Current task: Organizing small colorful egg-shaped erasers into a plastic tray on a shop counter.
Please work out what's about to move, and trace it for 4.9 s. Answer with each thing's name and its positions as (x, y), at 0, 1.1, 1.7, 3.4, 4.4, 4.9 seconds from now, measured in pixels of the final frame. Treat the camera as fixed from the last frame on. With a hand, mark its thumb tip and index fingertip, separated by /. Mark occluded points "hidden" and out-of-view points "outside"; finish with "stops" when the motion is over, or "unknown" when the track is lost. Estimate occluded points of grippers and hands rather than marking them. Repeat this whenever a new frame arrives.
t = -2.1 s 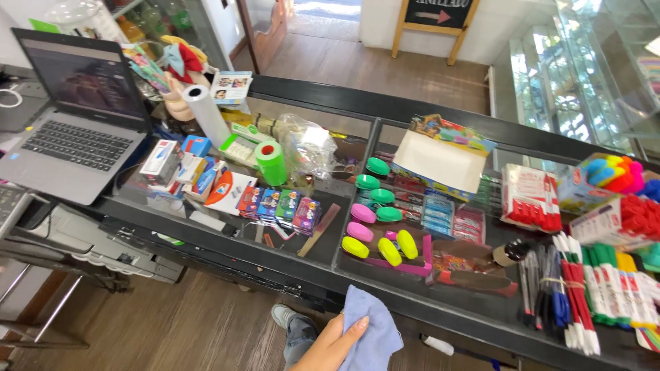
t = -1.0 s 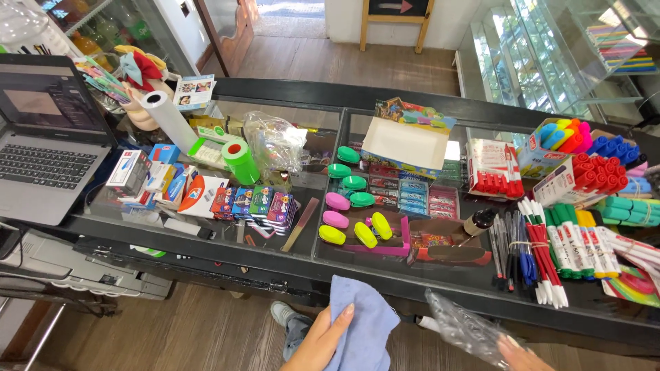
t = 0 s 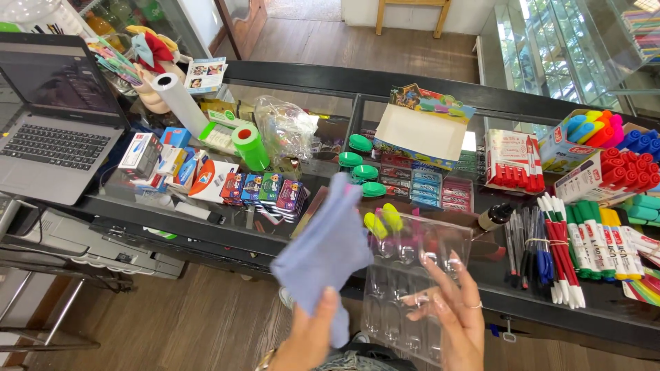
light blue cloth: (325, 253) (394, 266) (392, 231) (330, 260) (355, 264) (393, 266)
clear plastic tray: (415, 283) (438, 247) (443, 245) (473, 265) (443, 263) (407, 282)
left hand: (326, 291)/(324, 275) (425, 338)/(429, 282) (422, 304)/(433, 252) (296, 283)/(333, 241) (326, 252)/(343, 236) (343, 242)/(376, 241)
right hand: (437, 299)/(452, 253) (442, 290)/(447, 249) (433, 302)/(452, 260) (505, 307)/(525, 260) (484, 292)/(491, 244) (433, 298)/(439, 272)

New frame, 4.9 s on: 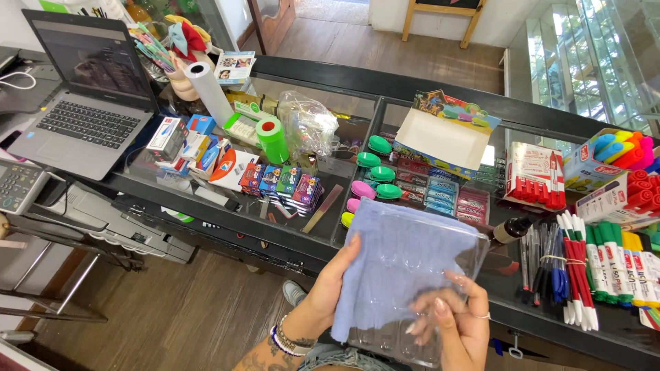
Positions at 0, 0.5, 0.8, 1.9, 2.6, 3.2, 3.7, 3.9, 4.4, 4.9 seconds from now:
light blue cloth: (402, 266) (399, 307) (363, 315) (208, 257) (246, 246) stops
clear plastic tray: (415, 283) (451, 256) (474, 246) (456, 291) (444, 309) (404, 304) (414, 298) (415, 296) (416, 307) (414, 308)
green egg-shaped eraser: (388, 192) (388, 192) (388, 192) (388, 192) (388, 192) (388, 192) (391, 193) (399, 187) (415, 272) (446, 267)
left hand: (354, 237)/(387, 241) (387, 290)/(393, 297) (355, 280)/(342, 307) (197, 252)/(202, 249) (270, 280)/(274, 296) (376, 308)/(392, 296) (389, 319)/(401, 293) (384, 298)/(401, 292) (390, 312)/(391, 260) (368, 300)/(385, 253)
right hand: (440, 302)/(448, 277) (472, 273)/(496, 284) (492, 268)/(514, 273) (487, 270)/(483, 258) (466, 287)/(468, 289) (408, 244)/(407, 228) (389, 205)/(393, 185) (393, 200)/(400, 186) (415, 285)/(417, 260) (449, 279)/(455, 254)

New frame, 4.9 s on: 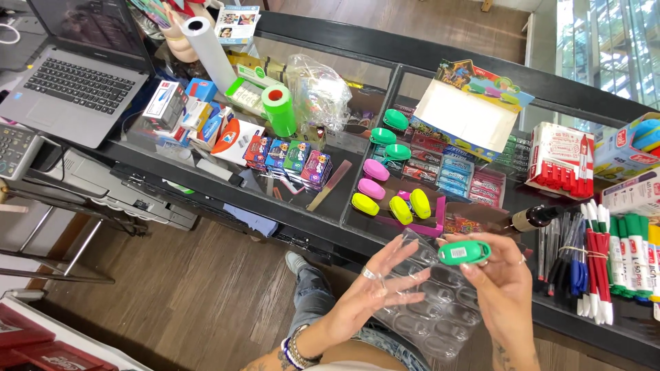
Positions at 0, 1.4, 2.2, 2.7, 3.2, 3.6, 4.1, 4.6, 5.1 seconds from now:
clear plastic tray: (431, 297) (405, 303) (404, 287) (427, 325) (433, 328) (434, 326) (436, 326) (437, 327) (451, 321)
green egg-shaped eraser: (463, 253) (433, 278) (441, 286) (451, 281) (453, 279) (456, 282) (458, 282) (451, 274) (459, 268)
left hand: (383, 288)/(401, 237) (400, 339)/(413, 269) (417, 348)/(425, 274) (420, 326)/(437, 261) (424, 328)/(437, 258) (429, 331)/(440, 262) (430, 334)/(436, 264) (425, 328)/(431, 257) (418, 328)/(429, 256)
right hand: (465, 264)/(473, 240) (432, 290)/(430, 271) (431, 292)/(448, 282) (439, 298)/(464, 275) (445, 294)/(471, 272) (445, 297)/(470, 273) (455, 300)/(471, 270) (450, 292)/(463, 262) (467, 292)/(466, 252)

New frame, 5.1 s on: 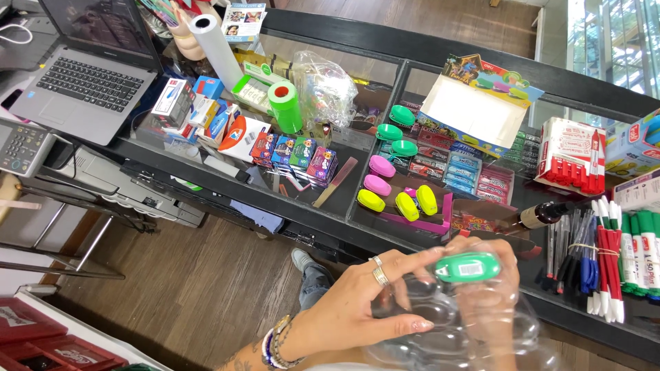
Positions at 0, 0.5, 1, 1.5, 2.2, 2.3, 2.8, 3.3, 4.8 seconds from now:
clear plastic tray: (459, 322) (493, 326) (497, 336) (419, 309) (407, 307) (408, 307) (388, 300) (361, 272) (381, 273)
green egg-shaped eraser: (467, 268) (476, 272) (477, 287) (459, 282) (454, 272) (453, 267) (383, 236) (348, 216) (374, 213)
green egg-shaped eraser: (403, 148) (403, 148) (403, 148) (403, 148) (403, 148) (403, 148) (403, 148) (406, 150) (366, 229)
left hand: (425, 328)/(436, 255) (426, 326)/(442, 276) (426, 328)/(436, 286) outside/(422, 260) (367, 296)/(414, 254) (369, 294)/(415, 253) (353, 254)/(368, 224) (313, 235)/(332, 211) (349, 259)/(354, 214)
right hand: (475, 293)/(474, 252) (481, 262)/(480, 239) (481, 269)/(488, 251) (451, 288)/(473, 271) (451, 294)/(482, 264) (454, 291)/(478, 260) (411, 246)/(406, 223) (409, 161)/(413, 143) (375, 242)/(378, 221)

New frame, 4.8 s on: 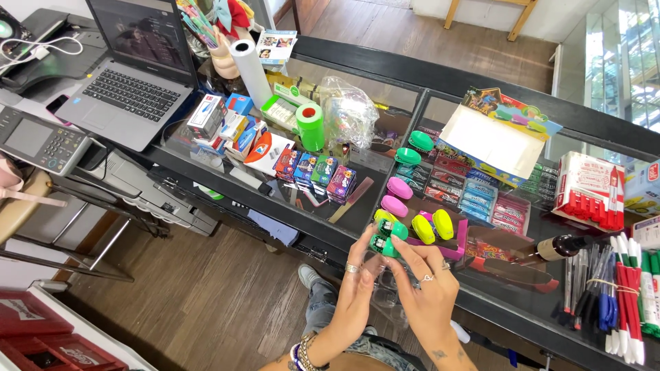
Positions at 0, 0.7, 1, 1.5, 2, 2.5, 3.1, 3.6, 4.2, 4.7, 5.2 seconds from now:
clear plastic tray: (397, 289) (388, 286) (384, 288) (378, 280) (388, 264) (396, 269) (397, 273) (393, 282) (377, 272) (396, 258) (404, 261)
green egg-shaped eraser: (393, 229) (378, 232) (371, 233) (364, 226) (382, 217) (388, 227) (392, 232) (379, 228) (370, 222) (378, 203) (395, 212)
green egg-shaped eraser: (385, 244) (368, 243) (359, 244) (350, 236) (370, 229) (377, 239) (383, 246) (369, 239) (353, 230) (363, 213) (386, 225)
green egg-shaped eraser: (407, 157) (407, 157) (407, 157) (417, 153) (373, 251) (368, 256) (373, 261) (358, 252) (343, 243) (354, 227) (379, 240)
green egg-shaped eraser: (421, 141) (421, 141) (421, 141) (421, 141) (421, 141) (421, 141) (421, 141) (421, 141) (419, 138) (417, 172) (371, 259)
left hand: (367, 271)/(372, 229) (337, 252)/(357, 227) (325, 251)/(352, 229) (316, 244)/(346, 223) (344, 247)/(358, 217) (354, 258)/(365, 227) (356, 264)/(367, 231) (346, 251)/(359, 227) (334, 240)/(347, 219) (327, 228)/(350, 205) (342, 247)/(367, 214)
right hand: (391, 259)/(395, 238) (405, 243)/(417, 225) (422, 171)/(421, 153) (412, 166)/(421, 151) (377, 266)/(383, 245) (375, 270)/(380, 254) (381, 275)/(387, 261) (433, 197)/(433, 196) (412, 146)/(425, 134) (411, 185)/(416, 163) (377, 273)/(386, 262)

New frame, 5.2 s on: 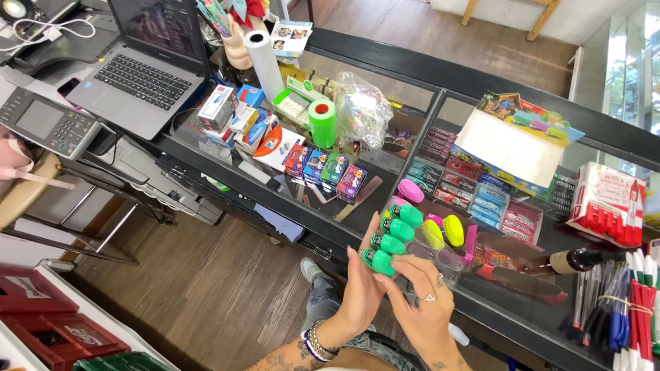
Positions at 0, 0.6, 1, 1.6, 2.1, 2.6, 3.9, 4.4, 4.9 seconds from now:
clear plastic tray: (412, 266) (421, 276) (401, 274) (360, 260) (371, 251) (393, 250) (399, 252) (398, 250) (383, 263)
green egg-shaped eraser: (406, 214) (417, 225) (382, 219) (341, 213) (350, 203) (376, 207) (387, 209) (388, 211) (370, 214)
green egg-shaped eraser: (398, 229) (408, 241) (371, 232) (331, 227) (341, 218) (366, 221) (377, 225) (378, 227) (360, 228)
green egg-shaped eraser: (389, 243) (397, 256) (360, 245) (320, 241) (332, 234) (356, 237) (366, 241) (367, 242) (348, 243)
green egg-shaped eraser: (379, 262) (385, 274) (349, 257) (311, 255) (321, 247) (344, 251) (353, 257) (355, 257) (336, 257)
yellow egg-shaped eraser: (454, 230) (454, 230) (454, 230) (457, 227) (460, 225) (385, 275) (389, 281) (387, 280) (370, 284)
left hand: (350, 248)/(377, 215) (364, 260)/(387, 227) (361, 255)/(364, 225) (291, 245)/(329, 216) (319, 245)/(343, 231) (339, 247)/(370, 238) (366, 258)/(381, 231) (368, 259)/(380, 233) (347, 256)/(366, 232)
right hand: (384, 276)/(394, 265) (390, 284)/(397, 272) (447, 289)/(460, 275) (437, 203)/(435, 193) (460, 238)/(461, 210) (395, 289)/(392, 265) (394, 294)/(395, 276) (390, 293)/(393, 274) (426, 313)/(402, 274)

